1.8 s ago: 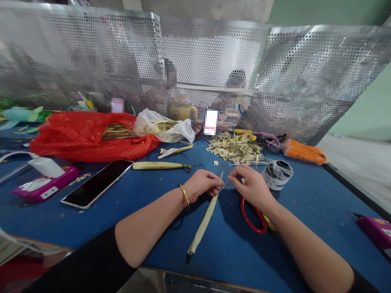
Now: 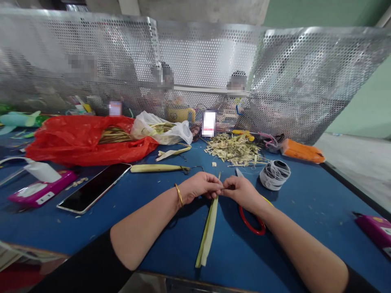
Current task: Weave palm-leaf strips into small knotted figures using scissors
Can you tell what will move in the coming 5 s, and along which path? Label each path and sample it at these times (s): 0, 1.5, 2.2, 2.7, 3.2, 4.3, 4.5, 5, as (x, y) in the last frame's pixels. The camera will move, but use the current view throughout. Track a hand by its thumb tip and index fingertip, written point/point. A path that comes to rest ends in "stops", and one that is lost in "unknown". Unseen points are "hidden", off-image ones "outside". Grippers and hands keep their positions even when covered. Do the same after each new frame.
bundle of pale green palm-leaf strips: (211, 223) (219, 229) (212, 217) stops
left hand: (227, 189)/(222, 190) (226, 191)/(222, 193) (224, 182)/(218, 182) (226, 184)/(219, 183) stops
right hand: (219, 191)/(225, 195) (217, 183)/(222, 184) (223, 178)/(223, 177) (223, 183)/(225, 187) (224, 177)/(226, 180) (224, 187)/(225, 190) (224, 185)/(226, 188) (226, 180)/(222, 171)

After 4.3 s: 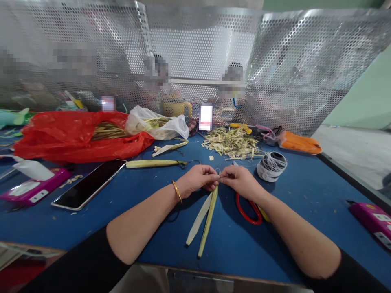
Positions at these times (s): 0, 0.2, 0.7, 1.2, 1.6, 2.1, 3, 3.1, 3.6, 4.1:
bundle of pale green palm-leaf strips: (208, 212) (209, 210) (210, 211) (209, 209) (200, 205) (200, 205) (203, 199) (203, 199) (201, 198) (210, 199)
left hand: (223, 177)/(218, 179) (222, 177)/(217, 177) (223, 181)/(218, 178) (221, 182)/(219, 180) (214, 177)/(219, 179) (217, 175)/(218, 177) (216, 172)/(216, 176) (215, 171)/(215, 175) (211, 174)/(211, 179) (213, 165)/(213, 168)
right hand: (221, 180)/(222, 183) (221, 177)/(223, 181) (223, 173)/(218, 164) (220, 177)/(217, 173) (223, 178)/(219, 172) (220, 180)/(216, 178) (223, 170)/(224, 172) (224, 170)/(224, 171) (222, 169)/(221, 172) (219, 169)/(223, 172)

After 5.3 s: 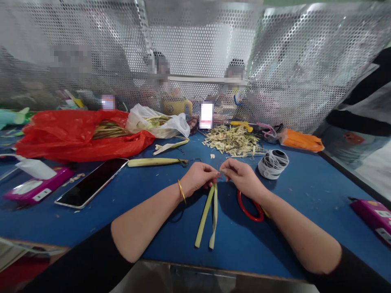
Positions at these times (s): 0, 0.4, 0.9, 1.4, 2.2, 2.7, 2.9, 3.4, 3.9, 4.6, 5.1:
bundle of pale green palm-leaf strips: (210, 208) (211, 212) (211, 212) (210, 209) (210, 206) (206, 206) (206, 205) (203, 203) (211, 203) (208, 202) (220, 202)
left hand: (221, 174)/(219, 180) (221, 180)/(224, 185) (223, 176)/(223, 181) (223, 174)/(221, 178) (220, 178)/(218, 176) (218, 179)/(221, 177) (215, 176)/(220, 175) (217, 172)/(218, 173) (220, 172)/(218, 173) (214, 171)/(212, 178) (219, 164)/(216, 171)
right hand: (223, 170)/(223, 174) (225, 170)/(222, 174) (229, 163)/(227, 165) (218, 180)/(221, 184) (221, 179)/(222, 183) (225, 178)/(215, 171) (226, 177)/(217, 171) (222, 174)/(216, 172) (221, 172)/(221, 176) (221, 169)/(222, 174) (220, 169)/(224, 174)

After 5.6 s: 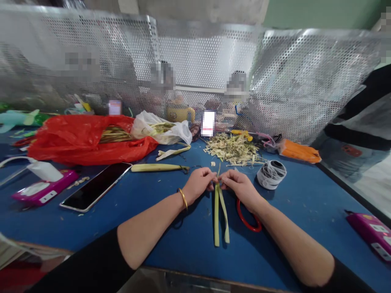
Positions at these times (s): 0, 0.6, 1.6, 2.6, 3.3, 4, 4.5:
bundle of pale green palm-leaf strips: (219, 206) (222, 206) (198, 172) (198, 151) (202, 158) (207, 177) (187, 174)
scissors with red and yellow handles: (249, 210) (249, 210) (249, 198) (239, 177) (240, 178) (237, 188) (235, 191)
left hand: (218, 174)/(215, 181) (225, 163)/(222, 172) (223, 158)/(214, 162) (210, 150)/(208, 154) (215, 159)/(210, 163) (216, 152)/(222, 154) (189, 150)/(195, 149)
right hand: (220, 179)/(223, 183) (228, 171)/(229, 176) (257, 206)/(252, 196) (254, 165)/(227, 177) (238, 166)/(222, 178) (238, 191)/(240, 191) (210, 170)/(205, 166)

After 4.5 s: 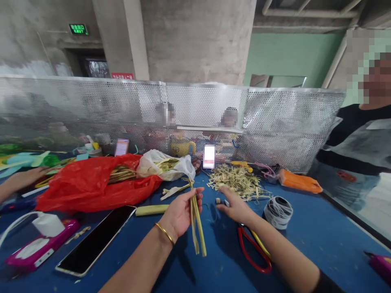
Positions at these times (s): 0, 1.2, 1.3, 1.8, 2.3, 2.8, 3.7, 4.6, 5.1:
bundle of pale green palm-leaf strips: (195, 218) (217, 227) (226, 233) (212, 194) (226, 200) (229, 200) (213, 232) (222, 237) (221, 236)
left hand: (196, 191)/(201, 189) (208, 191)/(214, 198) (206, 189)/(209, 195) (216, 208)/(222, 212) (231, 229)/(236, 231) (232, 229)/(234, 232) (228, 214)/(230, 223) (237, 228)/(238, 241) (236, 228)/(238, 236)
right hand: (217, 211)/(211, 206) (208, 215)/(213, 225) (216, 213)/(220, 224) (229, 202)/(225, 210) (224, 209)/(230, 219) (224, 210)/(225, 208) (231, 208)/(228, 206) (236, 197)/(243, 203) (238, 198)/(238, 198)

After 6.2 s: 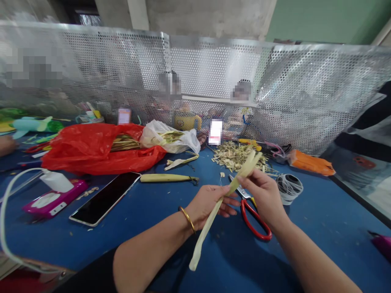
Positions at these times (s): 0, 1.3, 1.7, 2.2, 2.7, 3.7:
bundle of pale green palm-leaf strips: (222, 199) (221, 208) (218, 197) (219, 195) (217, 189) (222, 193)
left hand: (231, 185)/(237, 197) (238, 197)/(241, 210) (228, 189)/(235, 197) (226, 186)/(232, 198) (224, 180)/(229, 191) (229, 185)/(235, 194)
right hand: (238, 177)/(239, 180) (231, 184)/(232, 191) (233, 188)/(230, 192) (240, 183)/(233, 187) (238, 179)/(237, 178) (233, 179)/(232, 185)

